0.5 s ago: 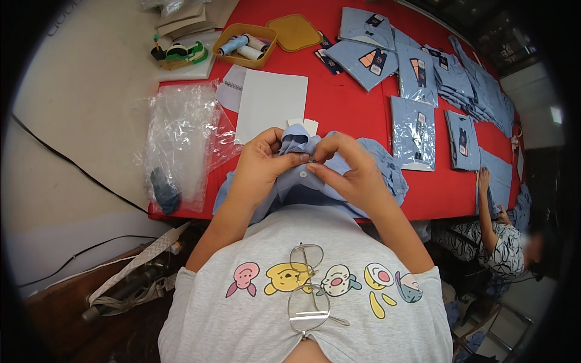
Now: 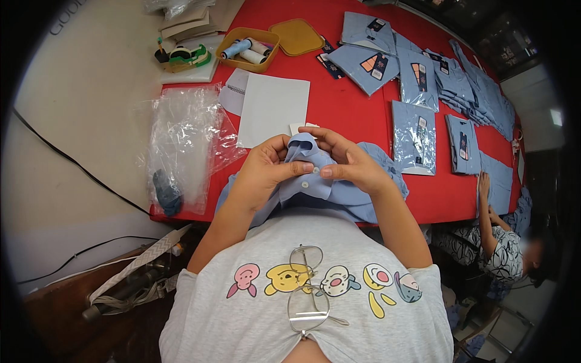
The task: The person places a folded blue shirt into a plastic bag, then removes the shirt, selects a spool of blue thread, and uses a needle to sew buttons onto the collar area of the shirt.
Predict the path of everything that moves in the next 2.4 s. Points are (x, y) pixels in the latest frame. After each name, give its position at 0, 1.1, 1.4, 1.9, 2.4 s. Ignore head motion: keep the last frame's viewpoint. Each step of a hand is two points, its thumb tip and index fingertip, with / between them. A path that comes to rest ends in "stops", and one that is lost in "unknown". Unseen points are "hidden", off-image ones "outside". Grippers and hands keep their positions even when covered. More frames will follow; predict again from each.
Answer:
sewing needle with thread: (317, 168) (324, 178) (324, 185) (319, 168) (463, 122)
left hand: (310, 169)/(307, 147) (310, 158)/(323, 164) (305, 173)/(315, 162) (306, 182)/(319, 173) (296, 170)/(305, 159)
right hand: (322, 176)/(303, 131) (336, 178)/(332, 173) (334, 186)/(333, 180) (326, 168)/(327, 164) (463, 139)/(457, 133)

